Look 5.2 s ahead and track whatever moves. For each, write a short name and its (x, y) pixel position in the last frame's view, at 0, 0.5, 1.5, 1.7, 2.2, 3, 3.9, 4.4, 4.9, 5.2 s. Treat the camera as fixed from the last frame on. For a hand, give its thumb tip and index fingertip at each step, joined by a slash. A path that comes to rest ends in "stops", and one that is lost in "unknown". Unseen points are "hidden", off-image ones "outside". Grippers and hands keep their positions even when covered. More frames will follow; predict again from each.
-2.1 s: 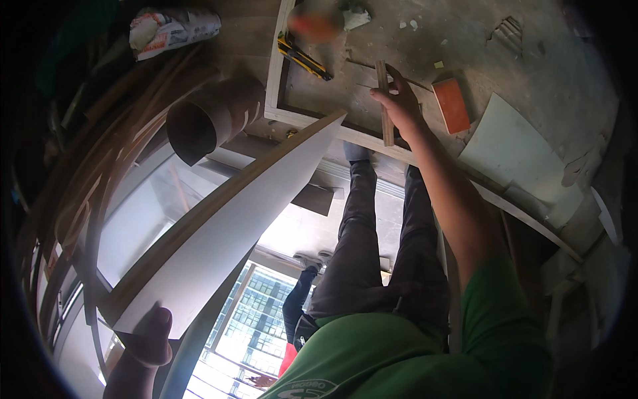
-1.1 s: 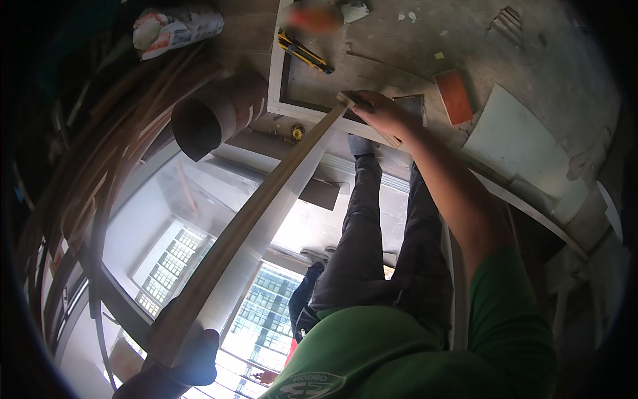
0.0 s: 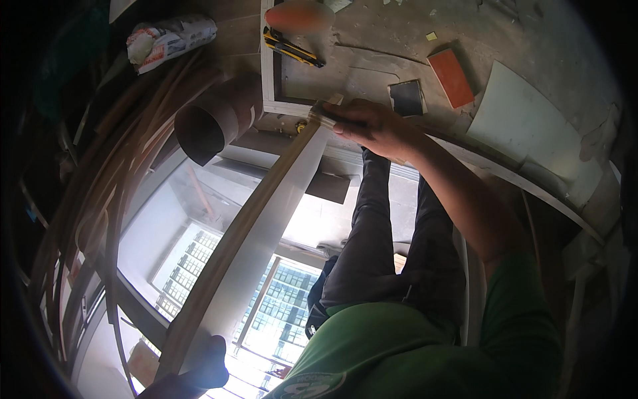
white laminated wooden board: (247, 234) (255, 228) (250, 239) (246, 242) (246, 250) (240, 266) (260, 243) (259, 226) (250, 239) (248, 231)
long dark sanding block: (344, 124) (337, 141) (288, 192) (327, 136) (279, 211) (221, 347) (293, 239) (244, 309) (386, 84) (439, 69)
left hand: (215, 341)/(215, 323) (216, 333)/(209, 309) (227, 333)/(206, 309) (227, 330)/(207, 300) (239, 329)/(211, 298) (244, 327)/(224, 299) (243, 332)/(223, 306) (233, 328)/(218, 303) (227, 331)/(217, 311) (231, 328)/(211, 298)
right hand: (339, 126)/(329, 104) (332, 148)/(318, 120) (305, 210)/(278, 169) (317, 145)/(302, 123) (295, 215)/(269, 168) (267, 311)/(224, 280) (296, 235)/(271, 191) (274, 276)/(243, 233) (373, 88)/(379, 66) (427, 78)/(425, 46)

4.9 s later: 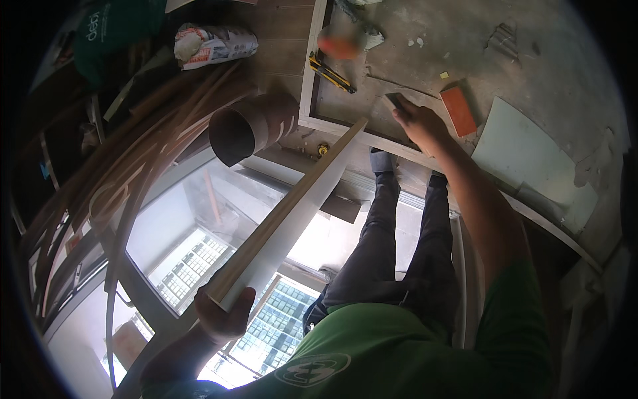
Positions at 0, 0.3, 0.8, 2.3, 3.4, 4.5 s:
white laminated wooden board: (287, 212) (286, 207) (295, 213) (302, 206) (292, 201) (275, 212)
long dark sanding block: (405, 112) (449, 103) (451, 109) stops
plastic bottle with red cap and label: (339, 46) (339, 46) (339, 46) (332, 46) (331, 39) (460, 212)
left hand: (248, 294)/(242, 274) (251, 294)/(238, 263) (260, 301)/(247, 267) (256, 303)/(240, 271) (247, 294)/(229, 263) (248, 260)/(239, 227)
right hand: (394, 114)/(400, 97) (439, 111)/(439, 83) (322, 239)/(294, 190) (334, 35)/(346, 27) (332, 33)/(330, 34) (445, 215)/(452, 194)

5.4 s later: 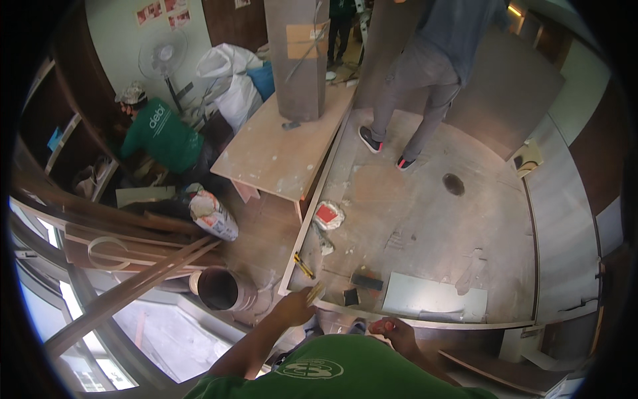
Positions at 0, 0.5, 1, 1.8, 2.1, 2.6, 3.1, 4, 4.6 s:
white laminated wooden board: (315, 295) (341, 310) (363, 316) (370, 322) (372, 320) (361, 323) stops
plastic bottle with red cap and label: (381, 326) (411, 329) (420, 328) (415, 313) (413, 303) (378, 288) (373, 289) (353, 296) (351, 296)
left hand: (314, 307)/(309, 288) (328, 317)/(328, 300) (351, 321)/(355, 306) (371, 334)/(368, 317) (374, 317)/(369, 313) (360, 308)/(359, 316) (345, 297)/(339, 284) (358, 307)/(351, 290) (355, 303)/(345, 288)
right hand: (382, 328)/(381, 324) (410, 329)/(411, 324) (421, 327)/(422, 323) (422, 310)/(419, 302) (416, 300)/(416, 294) (372, 291)/(374, 282) (367, 295)/(370, 283) (355, 309)/(355, 295) (356, 299)/(347, 292)

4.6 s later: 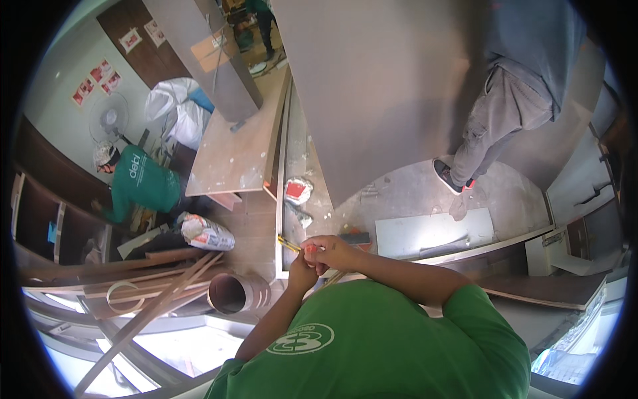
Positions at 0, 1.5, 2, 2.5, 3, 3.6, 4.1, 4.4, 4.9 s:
right hand: (306, 255)/(301, 251) (315, 251)/(310, 246) (312, 244)/(314, 247) (310, 251)/(308, 248) (314, 242)/(311, 243) (315, 235)/(312, 243) (309, 247)/(303, 241) (305, 245)/(301, 240) (301, 242)/(298, 243)

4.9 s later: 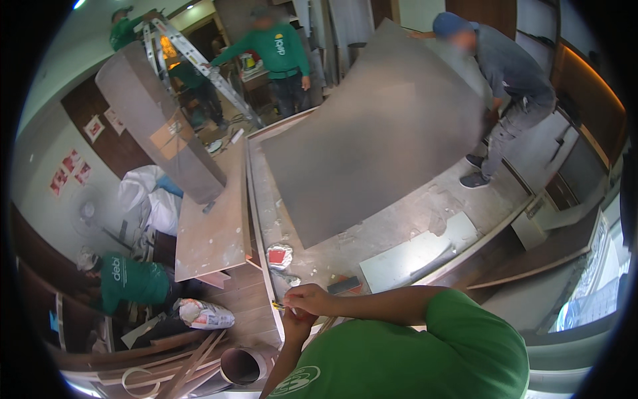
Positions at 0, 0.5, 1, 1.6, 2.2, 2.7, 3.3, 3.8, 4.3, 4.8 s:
plastic bottle with red cap and label: (296, 306) (297, 304) (294, 306) (294, 304) (292, 301) (290, 298) (291, 297) (288, 294) stops
left hand: (317, 312)/(296, 299) (318, 308)/(295, 299) (315, 306)/(293, 296) (316, 305)/(293, 293) (312, 304)/(292, 293) (309, 299)/(289, 292) (309, 299)/(290, 295) (306, 296)/(289, 293) stops
right hand: (287, 301)/(286, 303) (281, 293)/(285, 300) (279, 297)/(284, 303) (277, 279)/(287, 299) (281, 296)/(278, 295) (280, 290)/(278, 294) (274, 267)/(279, 289) (281, 282)/(275, 285) (283, 273)/(280, 282) (280, 264)/(279, 279)

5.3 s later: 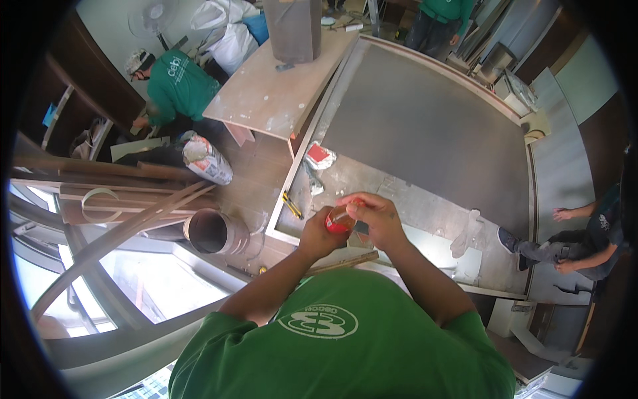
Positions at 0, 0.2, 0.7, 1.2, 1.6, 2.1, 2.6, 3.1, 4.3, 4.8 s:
right hand: (352, 206)/(342, 202) (352, 202)/(344, 202) (356, 190)/(348, 203) (361, 201)/(347, 206) (354, 206)/(351, 210) (364, 189)/(347, 206) (353, 212)/(342, 211) (369, 197)/(351, 203) (367, 195)/(367, 210) (362, 206)/(359, 206)

